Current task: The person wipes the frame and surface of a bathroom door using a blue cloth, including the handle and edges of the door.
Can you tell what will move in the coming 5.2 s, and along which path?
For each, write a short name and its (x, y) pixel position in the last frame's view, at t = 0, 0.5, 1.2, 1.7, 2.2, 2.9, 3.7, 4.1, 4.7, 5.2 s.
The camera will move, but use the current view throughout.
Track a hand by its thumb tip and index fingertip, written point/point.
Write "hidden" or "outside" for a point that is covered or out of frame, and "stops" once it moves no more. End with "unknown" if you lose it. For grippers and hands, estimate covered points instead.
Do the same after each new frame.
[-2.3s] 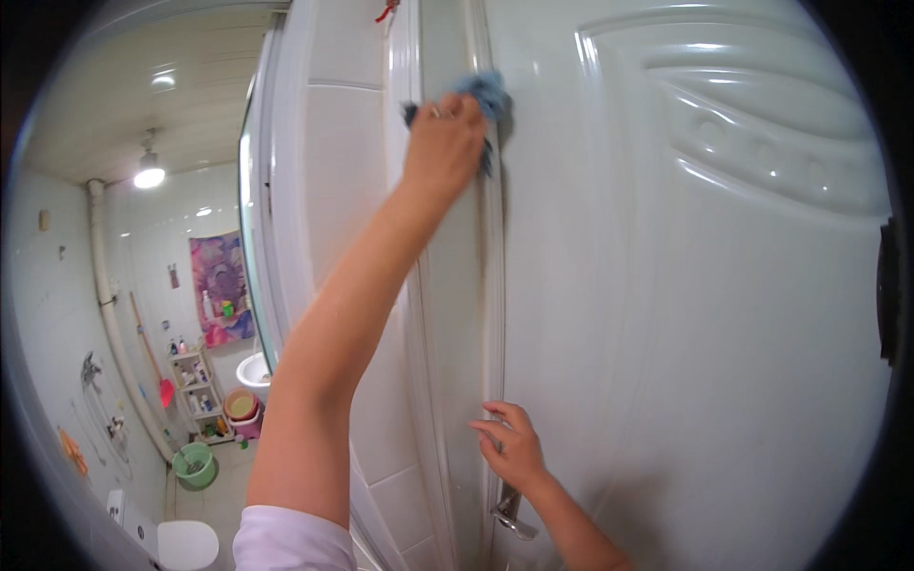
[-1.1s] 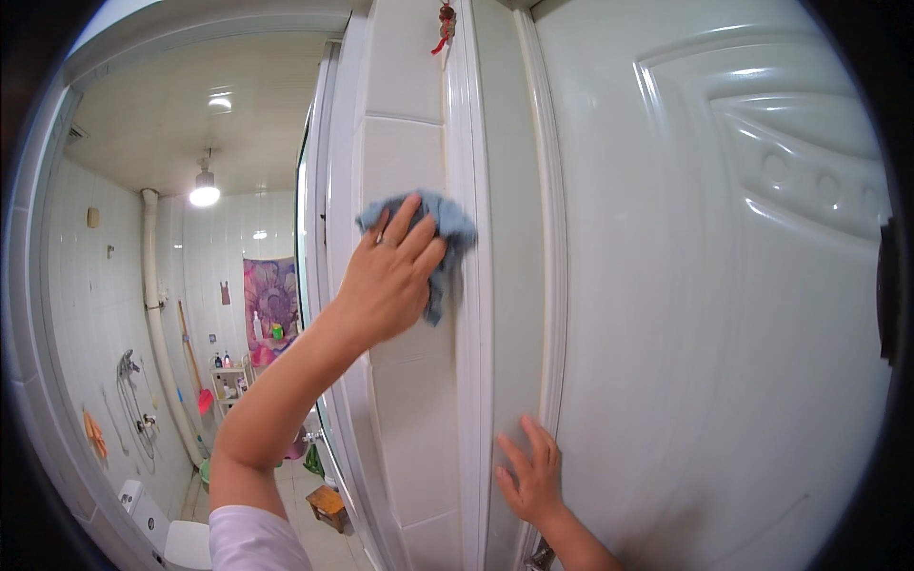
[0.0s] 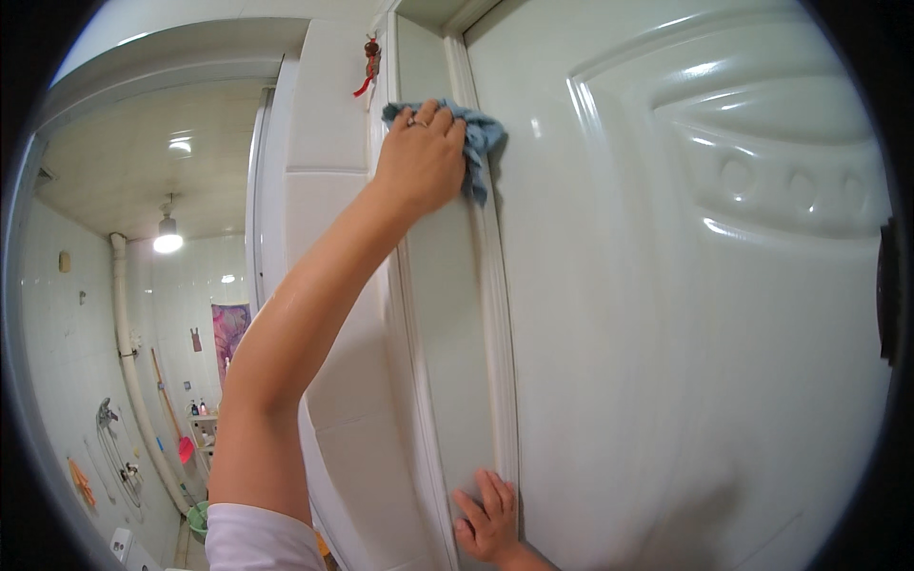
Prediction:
blue cloth: (457, 137) (429, 38) (410, 36) (447, 79) (450, 59) (464, 107) (672, 57) (630, 60) hidden hidden
left hand: (450, 155)/(460, 124) (435, 45)/(419, 24) (415, 51)/(410, 32) (434, 88)/(439, 69) (441, 74)/(446, 52) (455, 117)/(466, 87) (717, 98)/(683, 38) (680, 87)/(638, 43) unknown
right hand: (463, 517)/(456, 492) (454, 522)/(453, 500) (455, 520)/(452, 498) (457, 520)/(453, 499) (459, 521)/(455, 502) (467, 518)/(465, 496) (712, 546)/(699, 536) unknown

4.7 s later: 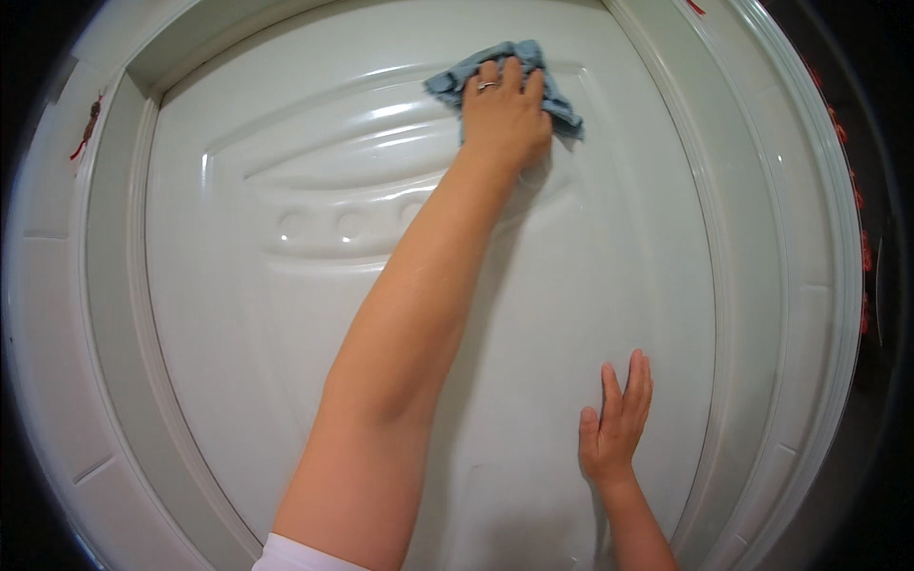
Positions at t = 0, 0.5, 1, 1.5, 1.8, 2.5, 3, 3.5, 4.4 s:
blue cloth: (506, 83) (591, 120) (560, 80) (510, 106) (311, 110) (429, 441) (334, 228) (642, 426) outside
left hand: (534, 106)/(528, 66) (600, 148)/(616, 121) (581, 108)/(583, 81) (533, 144)/(550, 106) (338, 140)/(344, 93) (433, 471)/(460, 437) (385, 257)/(381, 193) (639, 451)/(657, 426) outside
right hand: (592, 405)/(607, 367) (584, 403)/(602, 364) (565, 412)/(584, 373) (587, 409)/(602, 368) (614, 401)/(630, 361) (637, 383)/(651, 344) (633, 395)/(638, 355) (709, 344)/(690, 327) (500, 380)/(483, 341)

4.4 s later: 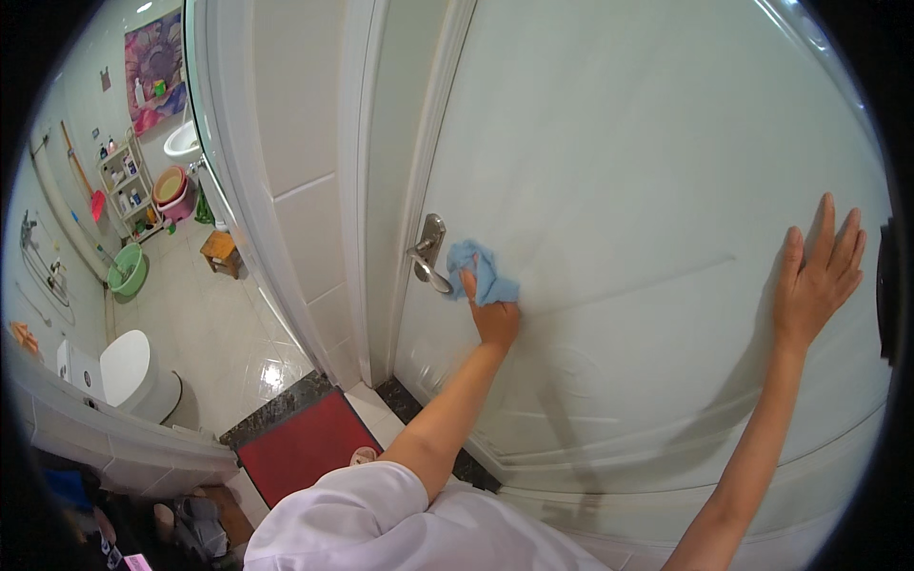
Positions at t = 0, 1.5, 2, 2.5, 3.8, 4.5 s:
blue cloth: (478, 273) (387, 217) (390, 215) (352, 267) (393, 206) (392, 234)
white door with metal lever handle: (643, 228) (643, 228) (643, 228) (643, 228) (585, 262) (586, 260)
left hand: (505, 283)/(478, 255) (387, 236)/(401, 221) (393, 235)/(404, 220) (363, 279)/(365, 272) (386, 236)/(396, 219) (383, 261)/(393, 245)

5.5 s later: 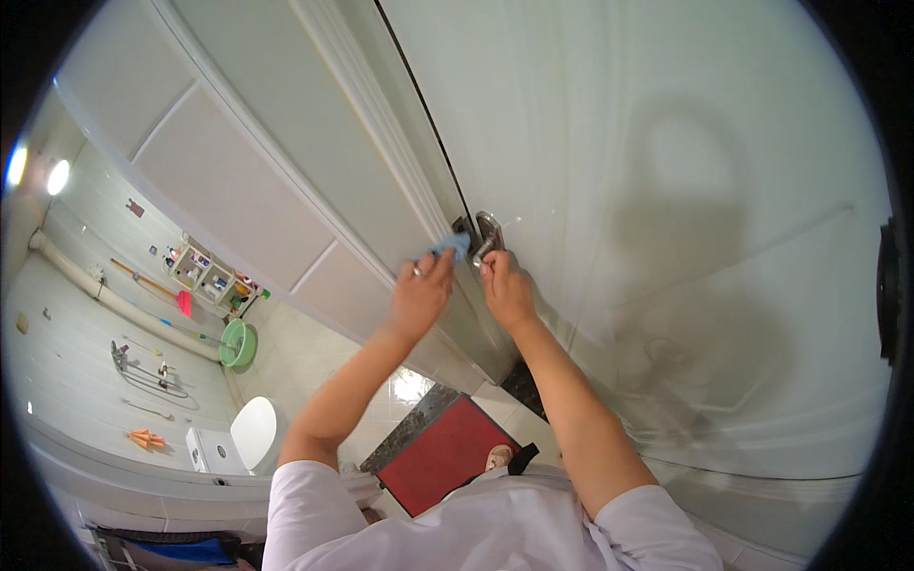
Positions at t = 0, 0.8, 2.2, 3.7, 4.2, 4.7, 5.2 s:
blue cloth: (448, 248) (412, 185) (469, 289) (480, 428) (496, 326) (504, 298) (489, 280)
white door with metal lever handle: (671, 214) (670, 215) (659, 232) (674, 228) stops
left hand: (447, 284)/(448, 266) (412, 227)/(416, 201) (468, 317)/(471, 299) (477, 425)/(484, 410) (484, 325)/(486, 319) (498, 292)/(494, 284) (483, 267)/(479, 261)
right hand: (485, 266)/(492, 259) (485, 266)/(493, 259) (486, 270)/(493, 264) (494, 270)/(497, 269) (501, 291)/(500, 270) (592, 418)/(591, 402) (583, 421)/(580, 409)

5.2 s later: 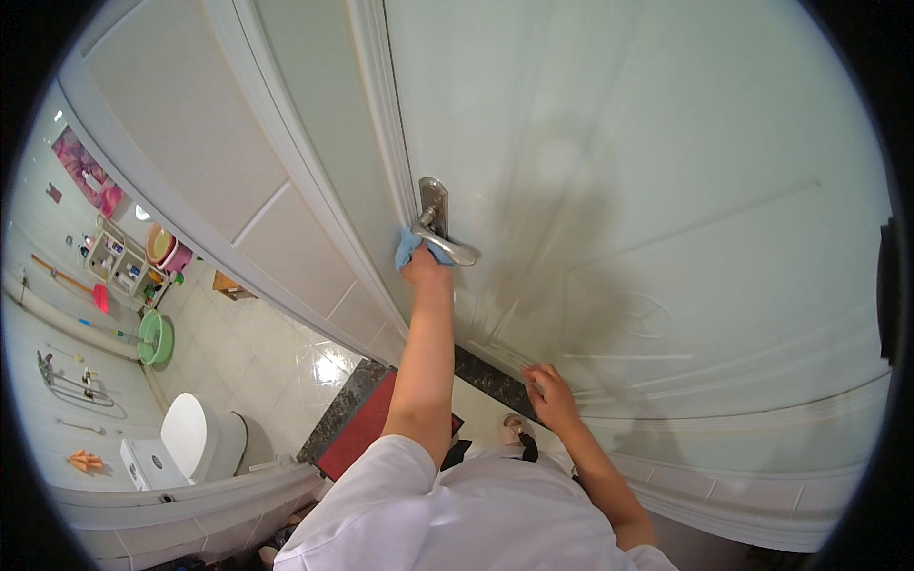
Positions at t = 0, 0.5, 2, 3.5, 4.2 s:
blue cloth: (423, 248) (453, 353) (456, 345) (456, 418) (419, 426)
left hand: (417, 235)/(411, 229) (455, 349)/(452, 336) (440, 335)/(455, 323) (442, 438)/(441, 412) (411, 464)/(421, 450)
right hand: (530, 386)/(526, 374) (531, 387)/(524, 378) (505, 374)/(509, 361) (481, 425)/(480, 423) (429, 448)/(424, 439)

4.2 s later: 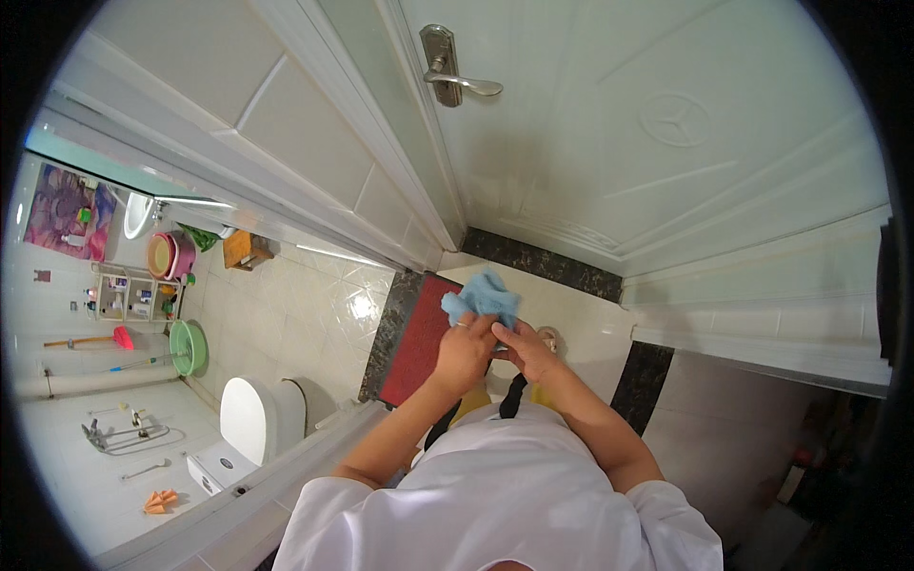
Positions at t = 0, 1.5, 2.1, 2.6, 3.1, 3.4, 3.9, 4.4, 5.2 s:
blue cloth: (481, 300) (501, 380) (454, 297) (424, 135) (417, 129) (441, 176) (420, 140) (437, 152) (439, 163)
left hand: (484, 345)/(491, 325) (497, 393)/(493, 381) (445, 308)/(447, 304) (424, 153)/(424, 142) (418, 152)/(421, 137) (441, 196)/(442, 183) (425, 163)/(428, 148) (422, 171)/(430, 151) (439, 185)/(441, 170)
right hand: (500, 319)/(490, 316) (503, 369)/(500, 365) (481, 362)/(480, 360) (479, 359)/(476, 358) stops

